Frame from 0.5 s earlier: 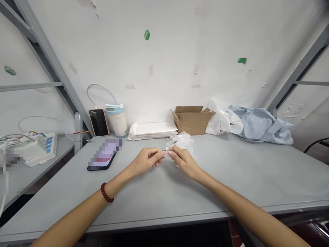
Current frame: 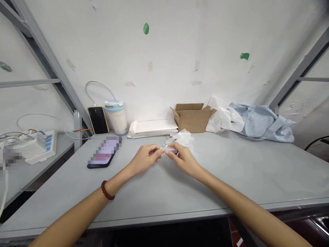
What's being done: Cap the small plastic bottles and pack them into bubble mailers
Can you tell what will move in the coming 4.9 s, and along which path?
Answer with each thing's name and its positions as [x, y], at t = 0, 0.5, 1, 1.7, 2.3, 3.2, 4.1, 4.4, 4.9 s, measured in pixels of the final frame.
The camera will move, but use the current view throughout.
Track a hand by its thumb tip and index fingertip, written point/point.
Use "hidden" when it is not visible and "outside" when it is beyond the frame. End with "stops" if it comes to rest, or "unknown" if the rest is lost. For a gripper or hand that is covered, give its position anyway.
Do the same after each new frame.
left hand: [165, 150]/[162, 159] [165, 151]/[161, 161] [164, 147]/[162, 158] [164, 153]/[164, 156] [162, 149]/[162, 145] [160, 146]/[161, 149] [161, 147]/[162, 150] stops
right hand: [166, 150]/[167, 151] [167, 153]/[170, 159] [166, 153]/[169, 157] [167, 153]/[165, 154] [169, 146]/[174, 155] [171, 145]/[168, 150] stops

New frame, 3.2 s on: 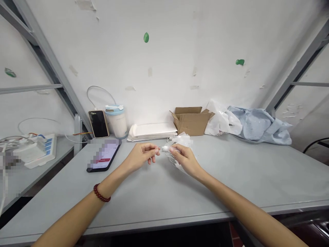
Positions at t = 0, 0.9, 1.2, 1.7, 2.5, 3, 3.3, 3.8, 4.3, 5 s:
small translucent needle-tip bottle: [168, 149] [169, 151] [169, 150] [169, 151] [167, 158] [168, 154] [168, 154] [167, 158] [166, 155] [166, 155]
left hand: [160, 150]/[160, 152] [161, 150]/[161, 154] [161, 149]/[162, 154] [161, 151]/[161, 156] [161, 160]/[159, 166] [161, 159]/[162, 159] [160, 152]/[158, 159] [161, 157]/[158, 165] [157, 147]/[157, 157] [157, 155]/[155, 160]
right hand: [170, 148]/[168, 153] [170, 149]/[167, 154] [170, 149]/[168, 154] [169, 150]/[168, 155] [167, 155]/[169, 164] [168, 152]/[170, 161] [168, 152]/[169, 159] [166, 157]/[165, 164] [165, 154]/[164, 161] [163, 158]/[163, 153]

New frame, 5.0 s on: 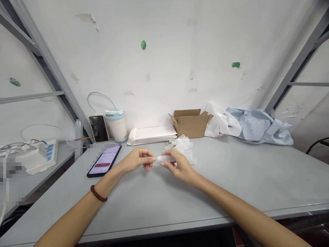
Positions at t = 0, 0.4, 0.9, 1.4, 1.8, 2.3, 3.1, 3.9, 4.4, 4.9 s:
small translucent needle-tip bottle: [165, 158] [148, 151] stops
small translucent needle-tip bottle: hidden hidden [179, 146] [171, 153] [169, 152] [168, 153] [167, 154] [166, 158] [166, 161] [168, 165]
left hand: [156, 159]/[154, 163] [139, 145]/[139, 146] [148, 152]/[151, 154] [151, 147]/[153, 152] [154, 151]/[155, 154] [155, 153]/[156, 155] [157, 154]/[155, 155] [159, 158]/[158, 159] [159, 161]/[160, 160] [161, 166]/[163, 165]
right hand: [162, 162]/[162, 156] [176, 152]/[175, 149] [176, 146]/[175, 144] [171, 147]/[170, 153] [171, 148]/[169, 152] [172, 150]/[170, 154] [171, 151]/[168, 156] [169, 154]/[167, 160] [168, 156]/[167, 161] [169, 159]/[167, 163]

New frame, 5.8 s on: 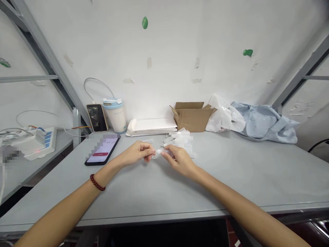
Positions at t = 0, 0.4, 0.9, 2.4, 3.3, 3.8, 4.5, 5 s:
small translucent needle-tip bottle: [162, 152] [164, 153] [160, 149] [152, 143] [145, 141] stops
small translucent needle-tip bottle: hidden hidden hidden hidden [181, 167] [178, 166] [172, 159] [169, 161]
left hand: [157, 151]/[153, 157] [161, 152]/[158, 160] [154, 146]/[152, 154] [148, 143]/[144, 149] [138, 144]/[135, 149] [139, 139]/[136, 145] [159, 146]/[161, 149] [159, 145]/[158, 152]
right hand: [162, 152]/[163, 152] [167, 150]/[167, 158] [165, 149]/[164, 152] [167, 148]/[170, 148] [171, 164]/[183, 165] [175, 170]/[185, 168] [172, 158]/[180, 161] [168, 163]/[176, 164]

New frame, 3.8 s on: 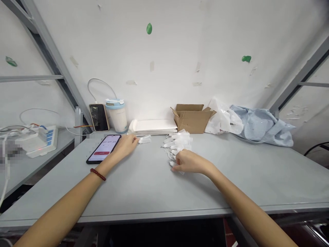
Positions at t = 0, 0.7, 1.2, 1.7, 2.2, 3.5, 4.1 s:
small translucent needle-tip bottle: [177, 166] [172, 159] [169, 161] [169, 160] [169, 161] [168, 161] [167, 158]
left hand: [139, 139]/[136, 145] [160, 146]/[161, 149] [160, 145]/[158, 152] [161, 149]/[159, 157] [162, 149]/[160, 157] [162, 154]/[158, 161] [162, 150]/[160, 155]
right hand: [174, 170]/[184, 169] [172, 158]/[179, 161] [168, 163]/[176, 164] [168, 163]/[177, 163] [169, 164]/[178, 164] [166, 164]/[173, 164] [167, 159]/[172, 162]

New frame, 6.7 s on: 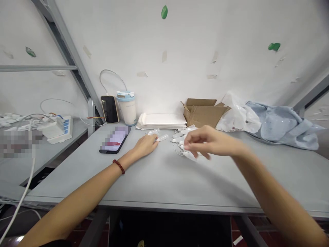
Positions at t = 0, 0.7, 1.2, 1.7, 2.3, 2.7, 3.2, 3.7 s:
small translucent needle-tip bottle: [162, 139] [154, 143] hidden hidden [147, 139] stops
small translucent needle-tip bottle: [189, 155] [189, 155] [188, 155] [183, 154] [181, 160] [181, 156] [181, 152] [181, 151]
left hand: [159, 141]/[159, 140] [153, 137]/[154, 136] [159, 142]/[160, 140] [162, 141]/[165, 139] [168, 151]/[171, 154] [172, 149]/[170, 155] [173, 147]/[171, 151] [174, 148]/[171, 153]
right hand: [187, 143]/[188, 146] [184, 147]/[188, 151] [188, 157]/[190, 157] [182, 155]/[184, 158] [179, 157]/[178, 160] [181, 156]/[181, 161] [180, 153]/[178, 157] [181, 154]/[179, 158]

